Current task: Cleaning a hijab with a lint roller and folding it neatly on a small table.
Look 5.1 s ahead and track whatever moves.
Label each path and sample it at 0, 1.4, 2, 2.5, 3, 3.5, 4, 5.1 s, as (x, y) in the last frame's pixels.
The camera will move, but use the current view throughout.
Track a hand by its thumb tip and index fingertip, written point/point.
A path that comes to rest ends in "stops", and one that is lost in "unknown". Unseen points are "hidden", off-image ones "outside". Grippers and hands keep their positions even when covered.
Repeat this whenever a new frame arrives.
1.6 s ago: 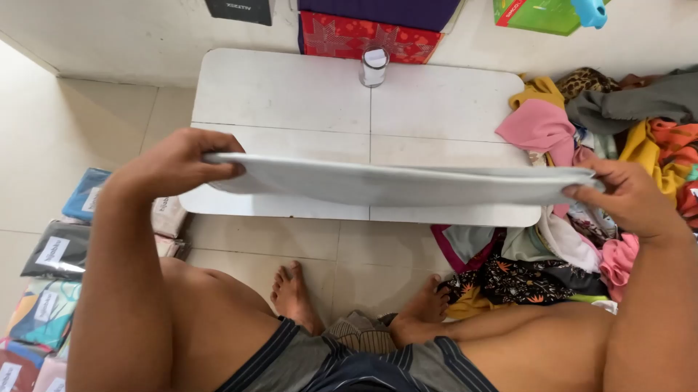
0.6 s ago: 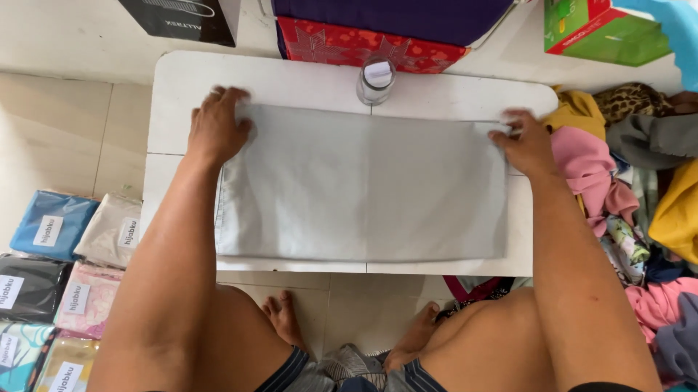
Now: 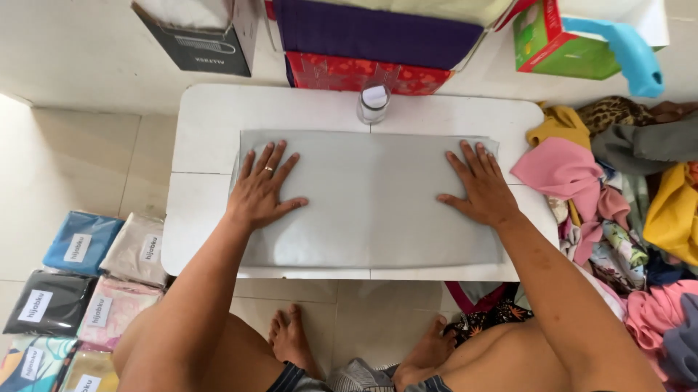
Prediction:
blue lint roller: (613, 41) (618, 5) (480, 182) (482, 211) (483, 182) (486, 167) (477, 242) (426, 229)
left hand: (310, 200)/(296, 156) (337, 186)/(336, 186) (342, 215)/(339, 194) (337, 217)/(337, 198) (312, 230)/(311, 208) (278, 247)/(276, 228) (273, 251)/(272, 232) (276, 233)/(271, 223)
right hand: (439, 196)/(449, 154) (678, 57)/outside (503, 201)/(506, 183) (510, 217)/(510, 208) (505, 201)/(506, 186) (498, 206)/(503, 182) (493, 280)/(498, 255) (449, 264)/(428, 239)

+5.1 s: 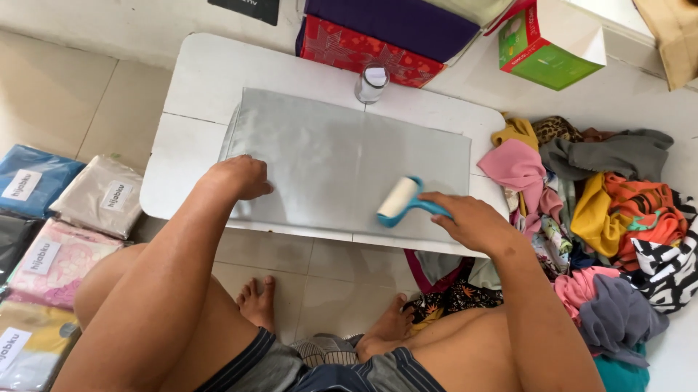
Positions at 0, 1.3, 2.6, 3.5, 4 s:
blue lint roller: (408, 204) (227, 197) (262, 140) (249, 99) (334, 122)
left hand: (267, 191)/(261, 182) (237, 155)/(228, 143) (234, 132)/(234, 120) (299, 191)/(296, 174) (310, 185)/(306, 168)
right hand: (438, 217)/(420, 198) (256, 199)/(234, 188) (292, 139)/(275, 128) (277, 97)/(258, 91) (366, 126)/(347, 115)

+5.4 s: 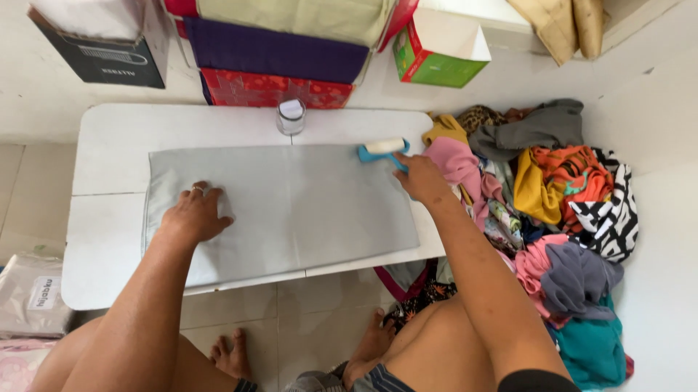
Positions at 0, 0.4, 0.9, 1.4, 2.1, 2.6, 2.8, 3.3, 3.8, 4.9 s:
blue lint roller: (387, 152) (408, 227) (382, 242) (358, 147) (368, 233) (266, 246) (197, 252) (285, 244) (364, 194) (312, 161)
left hand: (231, 221)/(219, 193) (229, 220)/(216, 193) (222, 226)/(210, 207) (211, 224)/(201, 210) (202, 235)/(184, 227) (204, 204)/(189, 199) (200, 199)/(185, 189) (205, 207)/(189, 201) (177, 213)/(184, 210) (170, 182)/(170, 175)
right hand: (397, 172)/(392, 156) (417, 233)/(413, 222) (392, 245)/(388, 234) (368, 168)/(365, 151) (396, 240)/(380, 226) (294, 251)/(276, 243) (223, 257)/(197, 248) (314, 251)/(290, 238) (387, 197)/(372, 183) (335, 157)/(317, 151)

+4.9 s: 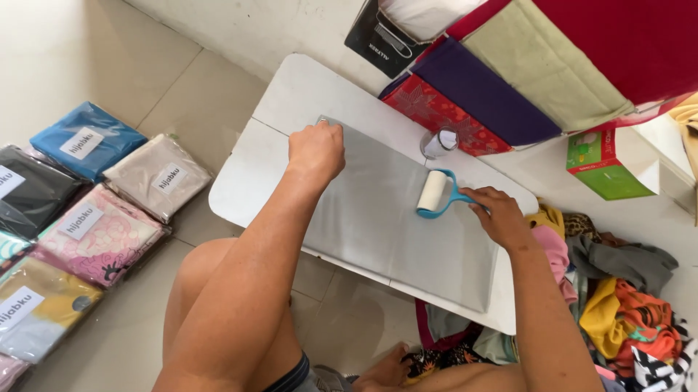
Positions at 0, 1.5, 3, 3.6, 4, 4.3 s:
light grey hijab: (398, 218) (398, 218) (398, 218) (402, 224) (402, 229) (405, 232)
blue lint roller: (443, 194) (517, 244) (628, 185) stops
left hand: (331, 152)/(331, 146) (340, 192)/(336, 175) (348, 140)/(355, 125) (354, 146)/(368, 132) (344, 149)/(349, 143) (336, 158)/(345, 150)
right hand: (472, 204)/(459, 190) (556, 258)/(543, 240) (496, 221)/(496, 198) (485, 215)/(484, 198) (499, 220)/(495, 217) (504, 238)/(503, 233)

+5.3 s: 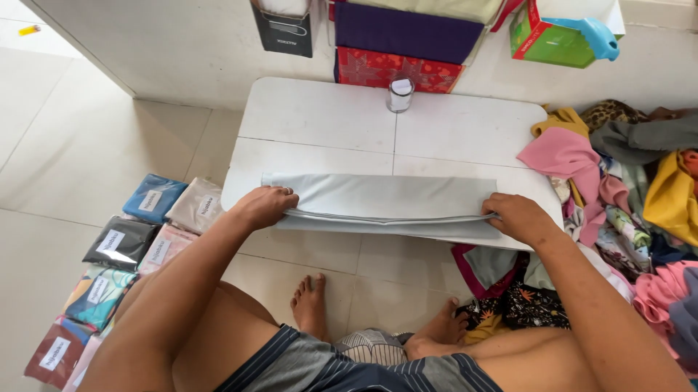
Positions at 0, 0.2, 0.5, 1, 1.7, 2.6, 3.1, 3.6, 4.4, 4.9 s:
light grey hijab: (382, 203) (381, 204) (377, 206) (380, 210) (376, 208) (391, 170) (385, 167) stops
blue lint roller: (585, 30) (585, 30) (585, 30) (585, 30) (585, 30) (585, 30) (585, 30) (585, 30) (492, 93) (407, 152)
left hand: (279, 213)/(290, 206) (277, 215)/(287, 208) (275, 222)/(286, 210) (276, 230)/(282, 216) (281, 181)/(292, 164) (306, 135)/(310, 132) (335, 178)/(334, 144) (332, 155)/(333, 137) (330, 166)/(333, 150) (310, 169)/(318, 159)
right hand: (491, 222)/(486, 216) (490, 226)/(484, 221) (485, 237)/(479, 233) (486, 238)/(485, 234) (479, 190)/(472, 174) (492, 154)/(488, 149) (452, 186)/(461, 151) (515, 90)/(529, 61) (521, 129)/(517, 95) (421, 150)/(420, 142)

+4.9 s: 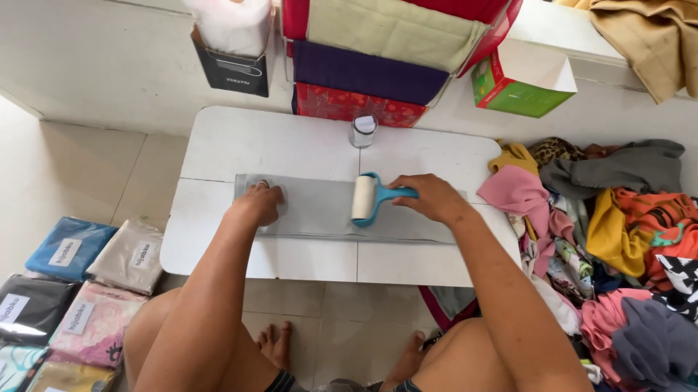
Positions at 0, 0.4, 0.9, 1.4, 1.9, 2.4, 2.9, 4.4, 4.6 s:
blue lint roller: (375, 198) (399, 200) (463, 207) (474, 207) (476, 206) (474, 205) (367, 203) (479, 232) (450, 221)
left hand: (269, 212)/(277, 199) (279, 209)/(278, 200) (283, 212)/(278, 200) (281, 211)/(279, 200) (281, 210)/(278, 199) (280, 212)/(278, 200) (274, 213)/(274, 200) (268, 221)/(273, 218) (265, 222)/(271, 222)
right hand: (392, 202)/(390, 191) (413, 202)/(411, 191) (486, 211)/(482, 198) (498, 204)/(488, 190) (500, 209)/(492, 195) (499, 206)/(487, 194) (387, 204)/(377, 194) (506, 240)/(498, 224) (474, 228)/(464, 212)

